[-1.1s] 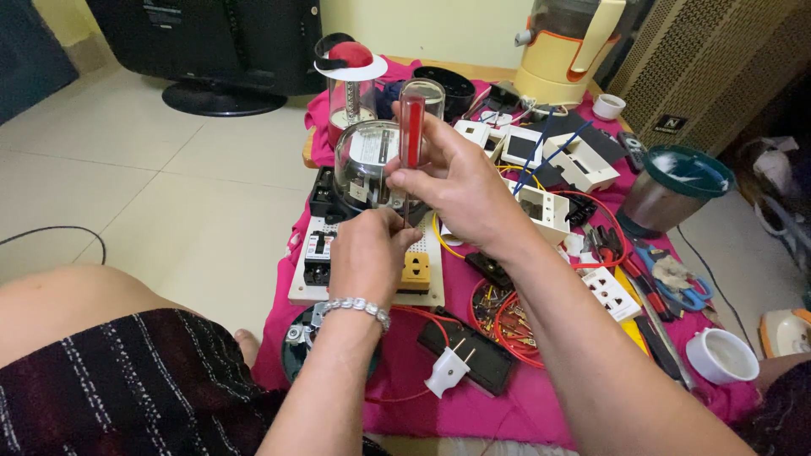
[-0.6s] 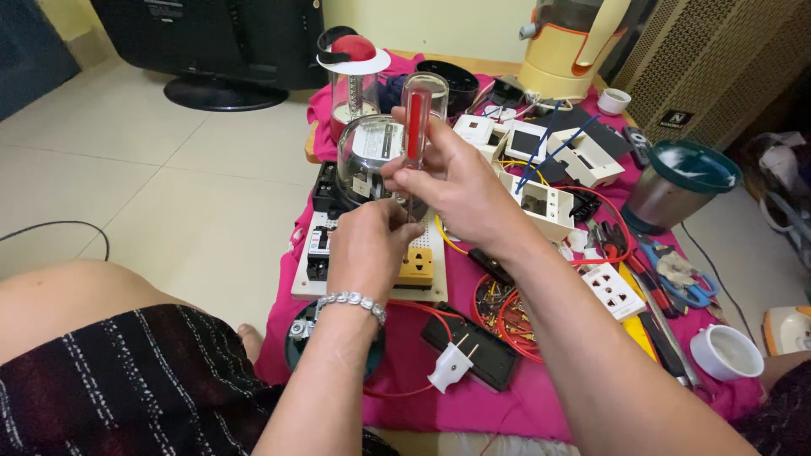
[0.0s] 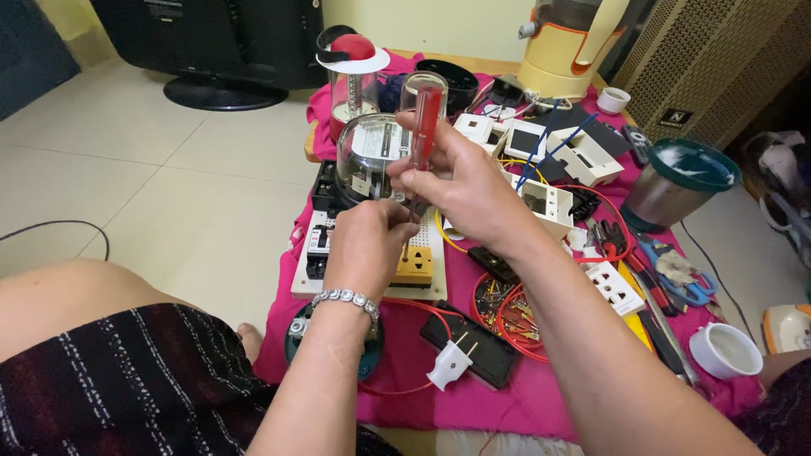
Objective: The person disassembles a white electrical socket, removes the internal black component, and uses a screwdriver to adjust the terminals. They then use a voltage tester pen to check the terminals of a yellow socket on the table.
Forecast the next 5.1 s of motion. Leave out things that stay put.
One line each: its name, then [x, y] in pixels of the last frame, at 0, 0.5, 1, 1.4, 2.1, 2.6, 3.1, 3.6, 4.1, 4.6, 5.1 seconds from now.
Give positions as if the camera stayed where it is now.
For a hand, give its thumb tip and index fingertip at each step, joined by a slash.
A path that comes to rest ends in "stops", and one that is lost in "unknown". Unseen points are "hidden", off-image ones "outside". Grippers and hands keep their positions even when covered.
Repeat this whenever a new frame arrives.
red-handled screwdriver: [422, 149] [426, 153] [424, 148] [419, 150] [397, 118] [377, 121] [374, 125] [378, 126] [384, 129] [379, 127] [359, 139]
left hand: [414, 232]/[411, 223] [412, 239]/[407, 234] [412, 240]/[409, 233] [410, 240]/[405, 233] [397, 215]/[399, 212] [389, 221]/[388, 217] [388, 225]/[390, 223] [396, 225]/[395, 222] [400, 228]/[399, 226] [386, 222]/[389, 220] [371, 235]/[374, 231]
right hand: [402, 178]/[393, 126] [400, 194]/[402, 169] [401, 194]/[401, 170] [400, 201]/[401, 180] [415, 208]/[408, 186] [416, 255]/[409, 253] [405, 258]/[416, 255] [510, 265]/[518, 276] [541, 320]/[531, 317] [519, 254]/[511, 255] [372, 202]/[370, 186]

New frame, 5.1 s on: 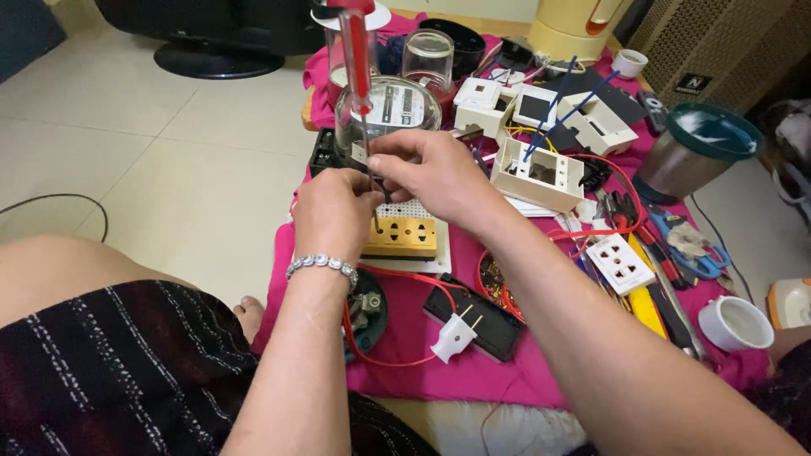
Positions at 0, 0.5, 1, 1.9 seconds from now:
red-handled screwdriver: [361, 99] [377, 100] [377, 125] [352, 86]
right hand: [375, 167]/[373, 150] [356, 107]/[350, 91] outside/[358, 54] [289, 59]/[327, 47]

